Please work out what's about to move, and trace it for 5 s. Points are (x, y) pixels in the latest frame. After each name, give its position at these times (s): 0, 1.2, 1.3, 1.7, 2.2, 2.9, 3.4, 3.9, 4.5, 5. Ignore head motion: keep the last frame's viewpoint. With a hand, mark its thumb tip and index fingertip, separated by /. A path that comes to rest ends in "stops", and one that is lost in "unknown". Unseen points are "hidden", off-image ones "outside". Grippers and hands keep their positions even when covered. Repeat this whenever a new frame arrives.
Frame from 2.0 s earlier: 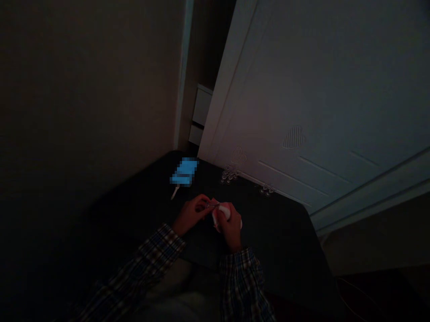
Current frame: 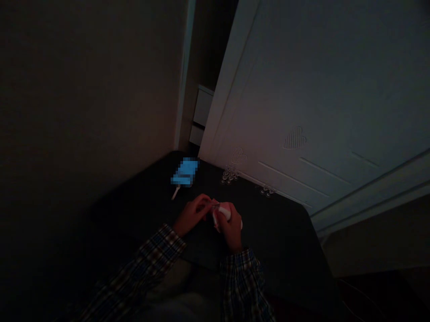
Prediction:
pink and white striped cloth: (224, 214) (216, 220) (216, 220) (214, 221) (213, 219) (214, 221) (214, 221) (215, 221) (216, 220) (219, 221)
left hand: (213, 206)/(213, 204) (211, 203)/(207, 211) (211, 203)/(207, 211) (211, 204)/(206, 212) (209, 201)/(208, 210) (206, 201)/(209, 209) (208, 201)/(210, 207) (208, 203)/(212, 204) (207, 201)/(212, 199) (208, 202)/(214, 195)
right hand: (220, 213)/(220, 209) (223, 210)/(220, 201) (223, 210)/(218, 203) (217, 212)/(221, 203) (212, 216)/(215, 206) (219, 212)/(216, 218) (218, 213)/(215, 217) (218, 212)/(214, 217) (221, 210)/(216, 216) (222, 209)/(218, 215)

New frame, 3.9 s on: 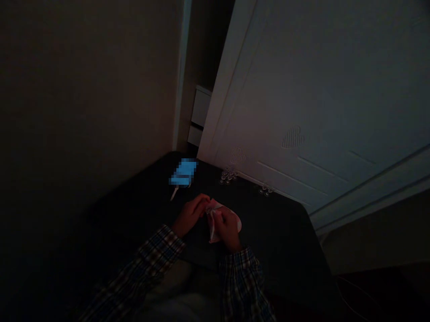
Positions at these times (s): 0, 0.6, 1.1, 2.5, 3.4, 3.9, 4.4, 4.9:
left hand: (207, 203)/(211, 203) (207, 201)/(211, 198) (207, 202)/(213, 195) (208, 202)/(213, 196) (217, 213)/(219, 201) (215, 216)/(221, 208) (217, 216)/(219, 210) (214, 209)/(213, 211)
right hand: (217, 212)/(213, 216) (220, 210)/(216, 215) (222, 209)/(217, 215) (221, 211)/(220, 218) (223, 211)/(221, 217) (218, 212)/(217, 216) (222, 210)/(221, 219) (221, 213)/(220, 206)

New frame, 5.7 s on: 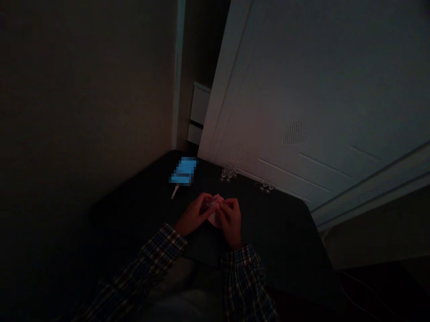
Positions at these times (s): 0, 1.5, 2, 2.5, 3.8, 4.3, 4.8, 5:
right hand: (219, 209)/(215, 205) (222, 207)/(218, 203) (221, 208)/(218, 204) (220, 208)/(217, 203) (225, 206)/(222, 205) (226, 206)/(224, 205) stops

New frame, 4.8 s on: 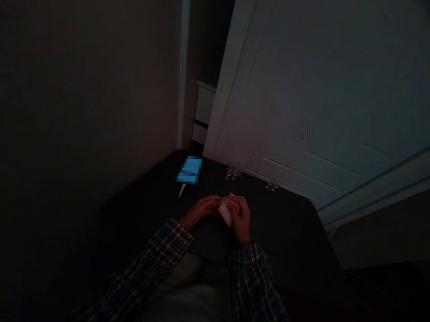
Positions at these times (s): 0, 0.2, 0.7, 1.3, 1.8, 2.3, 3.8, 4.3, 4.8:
left hand: (216, 200)/(223, 201) (216, 201)/(222, 199) (221, 213)/(224, 200) (216, 199)/(221, 196) (220, 207)/(221, 202) (219, 204)/(220, 200) (213, 196)/(218, 200) (217, 200)/(219, 202) (220, 204)/(220, 203)

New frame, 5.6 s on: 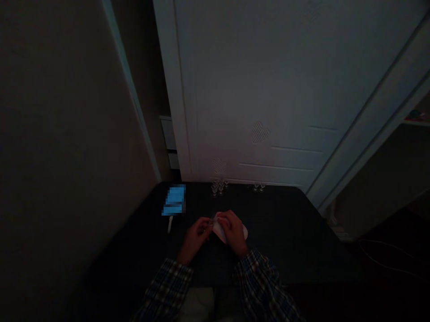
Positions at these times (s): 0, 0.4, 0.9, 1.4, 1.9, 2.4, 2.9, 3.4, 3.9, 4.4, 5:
left hand: (213, 227)/(213, 223) (215, 228)/(213, 223) (213, 228)/(213, 223) (213, 226)/(211, 220) (213, 226)/(212, 220) (213, 226)/(212, 221) (212, 227)/(210, 219) (206, 222)/(210, 218) stops

